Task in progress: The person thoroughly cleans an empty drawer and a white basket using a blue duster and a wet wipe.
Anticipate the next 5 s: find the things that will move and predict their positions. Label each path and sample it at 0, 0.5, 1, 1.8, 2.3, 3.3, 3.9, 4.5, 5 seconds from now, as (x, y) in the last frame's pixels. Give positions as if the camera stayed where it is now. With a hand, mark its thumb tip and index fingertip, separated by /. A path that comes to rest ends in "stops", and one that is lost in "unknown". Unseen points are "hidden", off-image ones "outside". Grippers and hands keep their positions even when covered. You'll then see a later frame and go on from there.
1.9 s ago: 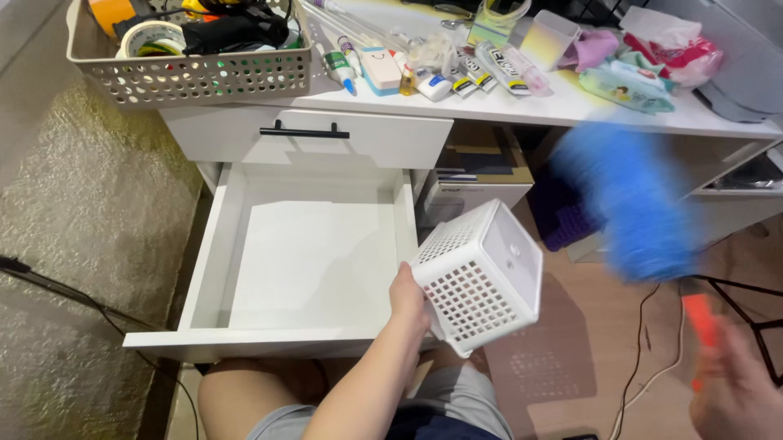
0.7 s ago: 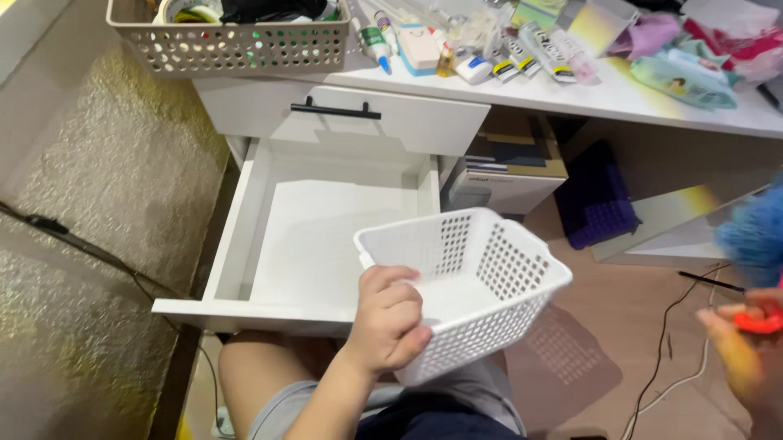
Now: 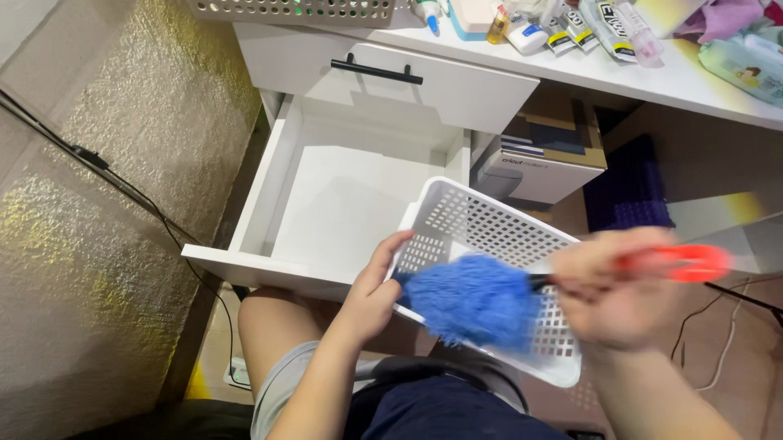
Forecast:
white perforated plastic basket: (492, 271) (485, 313) (489, 309) (495, 331) (508, 326) (521, 320) (530, 330) (517, 318) (499, 331)
blue duster with red handle: (480, 301) (446, 278) (470, 309) (510, 247) (491, 252) (580, 306) (518, 312) (470, 324) (534, 278)
left hand: (391, 287)/(410, 233) (387, 259)/(420, 237) (385, 261)/(422, 239) (399, 259)/(433, 252) (408, 261)/(442, 257) (430, 290)/(453, 278) (434, 293)/(444, 295) (417, 269)/(437, 245) (416, 268)/(434, 241)
right hand: (647, 251)/(629, 270) (586, 270)/(533, 279) (564, 322)/(541, 321) (581, 317)/(568, 300) (524, 278)/(540, 278) (558, 350)/(555, 351) (611, 409)/(549, 370) (513, 372)/(496, 353) (570, 352)/(564, 327)

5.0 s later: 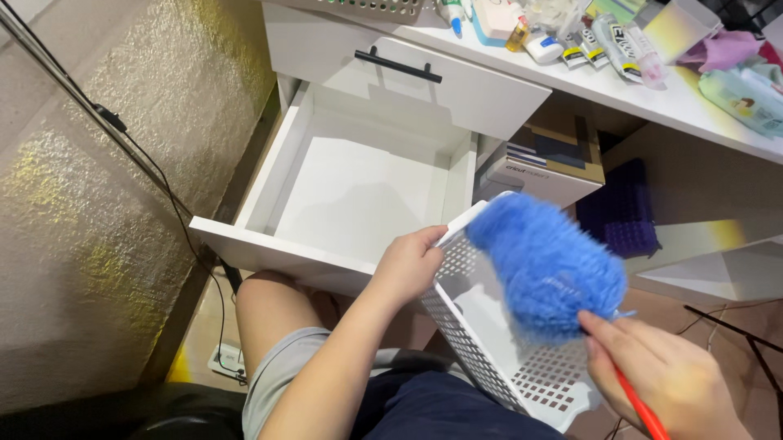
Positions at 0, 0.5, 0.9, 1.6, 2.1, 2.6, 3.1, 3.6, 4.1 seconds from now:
white perforated plastic basket: (508, 320) (522, 317) (529, 302) (528, 314) (533, 316) (540, 327) (531, 311) (537, 314) (540, 323)
blue duster with red handle: (551, 266) (507, 278) (556, 307) (573, 363) (590, 331) (566, 283) (585, 395) (513, 328) (512, 280)
left hand: (431, 253)/(448, 230) (437, 252)/(453, 231) (439, 255)/(457, 241) (445, 261)/(463, 246) (445, 260)/(461, 255) (450, 263)/(463, 259) (454, 261)/(467, 255) (452, 256)/(468, 240) (450, 258)/(466, 247)
right hand: (582, 338)/(578, 314) (537, 309)/(536, 310) (585, 295)/(603, 323) (593, 328)/(608, 352) (622, 344)/(656, 365) (600, 269)/(604, 277) (602, 362)/(596, 382) (561, 349)/(547, 350) (553, 300)/(539, 289)

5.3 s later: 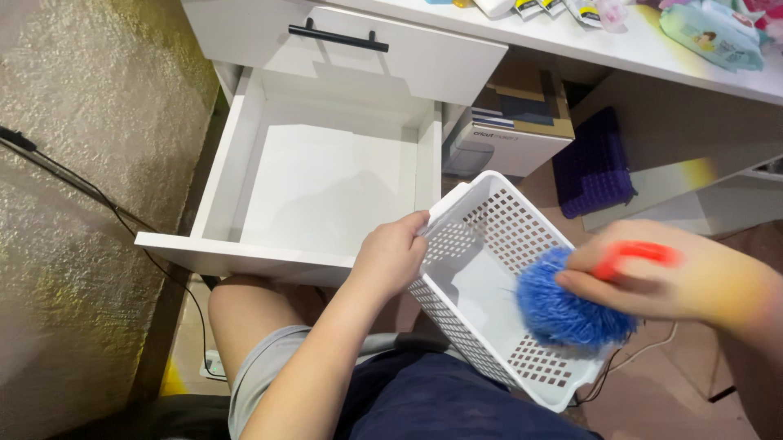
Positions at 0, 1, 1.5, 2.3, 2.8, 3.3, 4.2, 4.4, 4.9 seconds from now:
white perforated plastic basket: (508, 291) (515, 287) (515, 285) (515, 210) (508, 159) (484, 201) (154, 116) (163, 112) (180, 110)
blue duster with red handle: (570, 303) (546, 308) (475, 250) (488, 246) (742, 127) (594, 188) (430, 201) (416, 152) (340, 200)
left hand: (413, 240)/(430, 224) (419, 242)/(433, 227) (421, 238)/(428, 214) (468, 283)/(463, 296) (423, 175)/(433, 193) (405, 195)/(421, 203) (191, 187)/(199, 188) (204, 179)/(211, 185) (206, 183)/(206, 181)
right hand: (555, 279)/(606, 293) (545, 282)/(582, 306) (520, 271)/(509, 271) (559, 278)/(543, 274) (689, 285)/(708, 288) (580, 310)/(590, 315) (483, 249)/(476, 215) (453, 193)/(446, 182) (405, 202)/(387, 202)

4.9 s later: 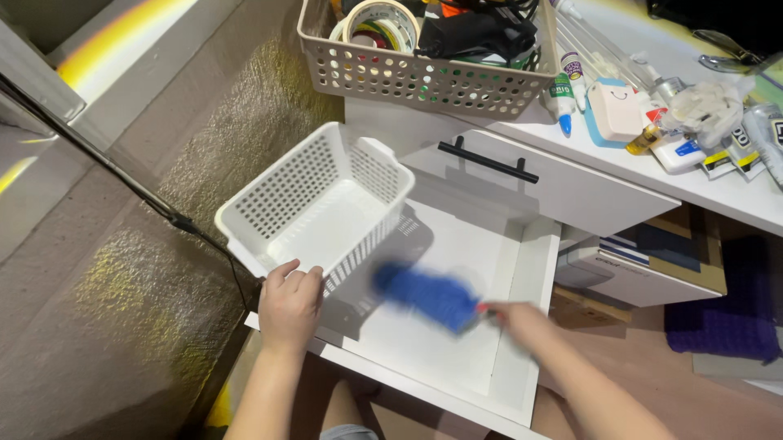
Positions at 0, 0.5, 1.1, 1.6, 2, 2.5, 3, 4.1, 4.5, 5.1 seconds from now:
white perforated plastic basket: (318, 210) (410, 260) (461, 225) (496, 237) stops
blue duster with red handle: (431, 296) (472, 327) (438, 348) (429, 340) (411, 342) (362, 277) (496, 369) (541, 382) (590, 355) (555, 432)
left hand: (318, 276)/(318, 274) (367, 304)/(363, 303) (411, 245)/(418, 242) (456, 261)/(469, 247) (322, 293)/(322, 285) (316, 291)/(314, 293) (317, 295)/(312, 292) (315, 300)/(314, 299) stops
right hand: (501, 321)/(479, 312) (526, 354)/(509, 345) (507, 390)/(489, 378) (502, 380)/(491, 368) (493, 358)/(477, 350) (413, 305)/(411, 305) (544, 338)/(547, 343) (598, 350)/(602, 348) (735, 405)/(738, 405) outside

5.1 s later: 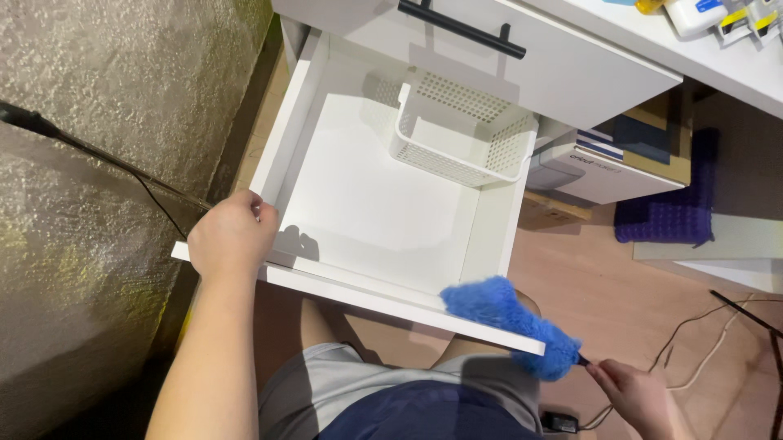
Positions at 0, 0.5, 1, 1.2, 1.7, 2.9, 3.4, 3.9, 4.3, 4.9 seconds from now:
blue duster with red handle: (516, 320) (533, 298) (406, 226) (402, 203) stops
crumpled white wet wipe: outside outside outside outside outside (501, 293) (502, 300) stops
right hand: (595, 366)/(606, 381) (597, 345)/(603, 358) (485, 260)/(486, 254) (532, 179)/(543, 160) outside (496, 285)/(498, 280) (499, 298)/(500, 292) (503, 295)/(501, 296) (501, 293)/(502, 295) (492, 292)/(496, 300)

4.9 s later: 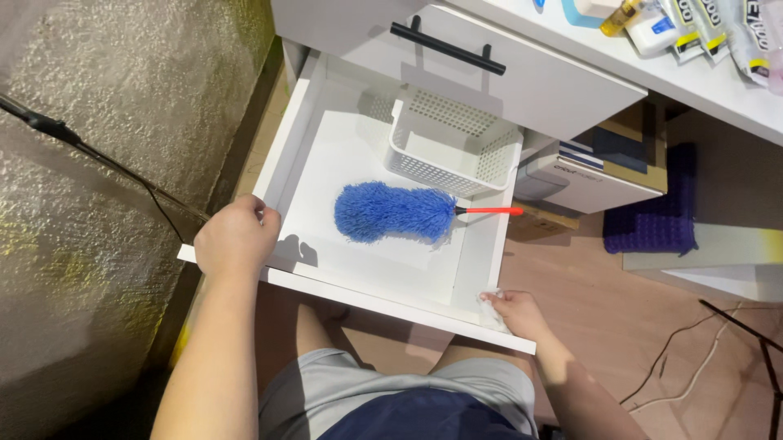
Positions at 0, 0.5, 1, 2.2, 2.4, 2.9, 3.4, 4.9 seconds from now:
blue duster with red handle: (398, 213) (398, 213) (398, 213) (398, 213) (398, 213) (398, 213) (401, 210) (469, 206)
crumpled white wet wipe: (493, 308) (537, 258) (496, 313) (496, 240) (489, 286) outside outside hidden
right hand: (487, 298)/(491, 306) (527, 253)/(528, 250) (497, 314)/(488, 302) (506, 240)/(503, 228) (498, 268)/(492, 266) outside (486, 213)/(485, 195) (506, 189)/(507, 189)

